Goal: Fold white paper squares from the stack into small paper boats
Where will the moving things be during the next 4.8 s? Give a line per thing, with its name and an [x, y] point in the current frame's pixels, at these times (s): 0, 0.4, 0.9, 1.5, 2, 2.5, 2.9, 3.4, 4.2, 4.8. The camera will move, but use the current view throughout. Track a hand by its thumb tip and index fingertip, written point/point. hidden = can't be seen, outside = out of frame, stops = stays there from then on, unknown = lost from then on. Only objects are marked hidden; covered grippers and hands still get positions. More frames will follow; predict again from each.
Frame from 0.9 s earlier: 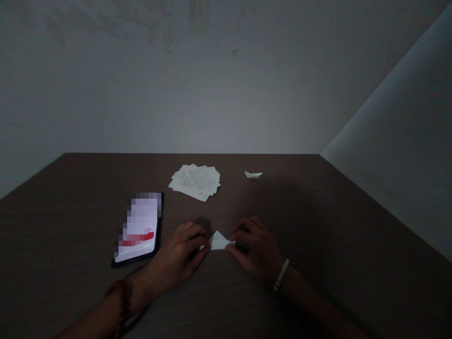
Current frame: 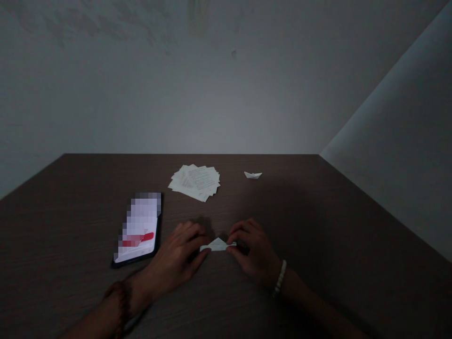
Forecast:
left hand: [206, 249]/[210, 247] [205, 251]/[213, 247] [207, 255]/[216, 254] [209, 256]/[216, 259] [206, 253]/[210, 262] [204, 252]/[210, 257] [204, 248]/[208, 254] [204, 253]/[209, 260] [202, 252]/[211, 251] [201, 249]/[211, 246]
right hand: [229, 247]/[228, 246] [230, 249]/[229, 254] [237, 249]/[230, 251] [228, 253]/[220, 250] [222, 260]/[220, 256] [223, 271]/[215, 257] [225, 271]/[213, 259] [223, 269]/[212, 261] [225, 271]/[211, 261] [226, 272]/[211, 261]

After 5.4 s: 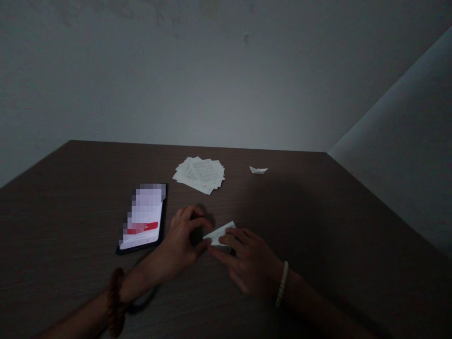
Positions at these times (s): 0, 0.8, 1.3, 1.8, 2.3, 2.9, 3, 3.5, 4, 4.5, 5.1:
left hand: [207, 239]/[212, 232] [205, 241]/[210, 232] [204, 241]/[211, 232] [208, 241]/[212, 233] [207, 237]/[210, 239] [216, 253]/[222, 249] [216, 253]/[222, 250] [216, 255]/[222, 256] [218, 263]/[226, 260] [219, 266]/[232, 255] [219, 265]/[232, 252]
right hand: [228, 268]/[209, 250] [230, 266]/[213, 252] [230, 266]/[211, 248] [229, 264]/[213, 248] [240, 245]/[232, 238] [239, 251]/[229, 239] [239, 249]/[229, 241] [234, 249]/[231, 246] [236, 244]/[233, 244] [235, 243]/[234, 244] [233, 233]/[236, 233]

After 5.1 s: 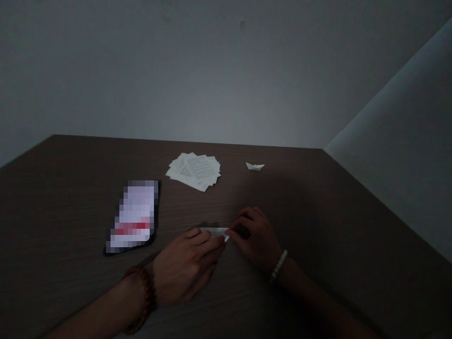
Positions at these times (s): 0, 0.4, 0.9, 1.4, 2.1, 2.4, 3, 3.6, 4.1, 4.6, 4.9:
partly folded white paper: [218, 234] [218, 234] [219, 234] [219, 239] [219, 242] [219, 244] stops
left hand: [214, 264]/[228, 250] [215, 263]/[228, 250] [214, 264]/[229, 250] [207, 262]/[222, 255] [208, 239]/[217, 230] [209, 239]/[214, 235] [213, 239]/[214, 242] [212, 240]/[213, 245] [208, 243]/[211, 245] [205, 244]/[210, 247] [205, 247]/[205, 251]
right hand: [229, 230]/[232, 231] [241, 242]/[230, 242] [242, 243]/[230, 240] [234, 239]/[234, 240] [232, 235]/[231, 234] [230, 235]/[229, 235] [223, 238]/[228, 236] [224, 245]/[228, 241] [228, 245]/[226, 240] [223, 240]/[225, 241] [226, 242]/[213, 241]

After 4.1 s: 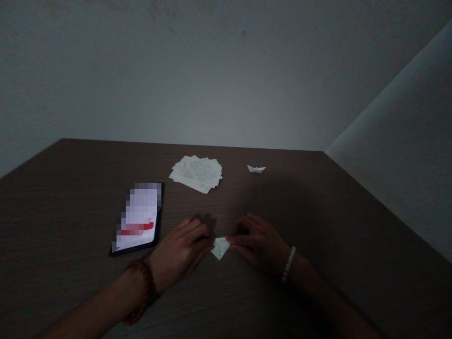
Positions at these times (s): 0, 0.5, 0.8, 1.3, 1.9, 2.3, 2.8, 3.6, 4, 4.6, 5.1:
partly folded white paper: [220, 247] [220, 246] [220, 248] [221, 245] [221, 246] [220, 247] [221, 235] [222, 237] [220, 238] [220, 240] [220, 243]
left hand: [211, 244]/[214, 246] [208, 245]/[213, 248] [208, 248]/[208, 252] [208, 246]/[206, 252] [208, 245]/[208, 245] [209, 243]/[208, 246] [201, 240]/[210, 239] [208, 245]/[215, 244] [211, 239]/[212, 233] stops
right hand: [231, 246]/[228, 242] [226, 242]/[228, 242] [229, 243]/[216, 242] [246, 235]/[233, 239] [230, 243]/[231, 237] [229, 242]/[235, 243] [237, 235]/[236, 244] [230, 248]/[233, 249] [225, 256]/[222, 253] [225, 255]/[222, 253] [223, 248]/[221, 238]

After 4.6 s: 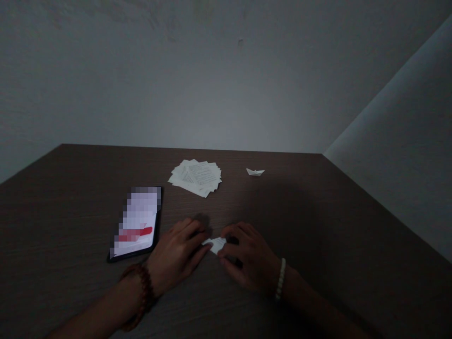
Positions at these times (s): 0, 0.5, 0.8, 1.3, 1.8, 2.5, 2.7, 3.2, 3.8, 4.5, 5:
left hand: [208, 245]/[210, 241] [208, 244]/[210, 240] [208, 245]/[211, 239] [208, 246]/[213, 241] [207, 249]/[215, 246] [205, 248]/[209, 240] [205, 247]/[210, 242] [206, 245]/[205, 250] [207, 245]/[207, 257] [204, 248]/[207, 258] [201, 253]/[207, 255]
right hand: [224, 260]/[221, 258] [221, 253]/[219, 243] [221, 254]/[221, 241] [221, 256]/[220, 246] [221, 256]/[219, 242] [220, 258]/[220, 244] [219, 257]/[215, 249] [220, 258]/[210, 250] [220, 257]/[211, 251] [220, 257]/[213, 252] [220, 258]/[209, 250]

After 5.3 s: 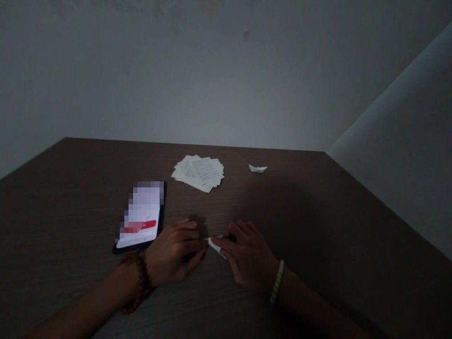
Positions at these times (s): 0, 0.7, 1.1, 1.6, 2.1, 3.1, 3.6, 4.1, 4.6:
partly folded white paper: [218, 246] [218, 246] [220, 246] [221, 255] [217, 247] [222, 242] [221, 241] [222, 241] [224, 237]
left hand: [204, 247]/[208, 253] [204, 246]/[207, 251] [205, 246]/[207, 251] [204, 247]/[211, 243] [208, 248]/[215, 239] [211, 253]/[215, 255] [211, 247]/[210, 254] [212, 245]/[212, 252] [204, 252]/[214, 251]
right hand: [223, 251]/[212, 244] [223, 251]/[210, 241] [225, 256]/[207, 240] [225, 252]/[215, 245] [229, 251]/[220, 245] [228, 247]/[227, 246] [228, 253]/[220, 253] [223, 256]/[218, 254] [225, 252]/[217, 246]

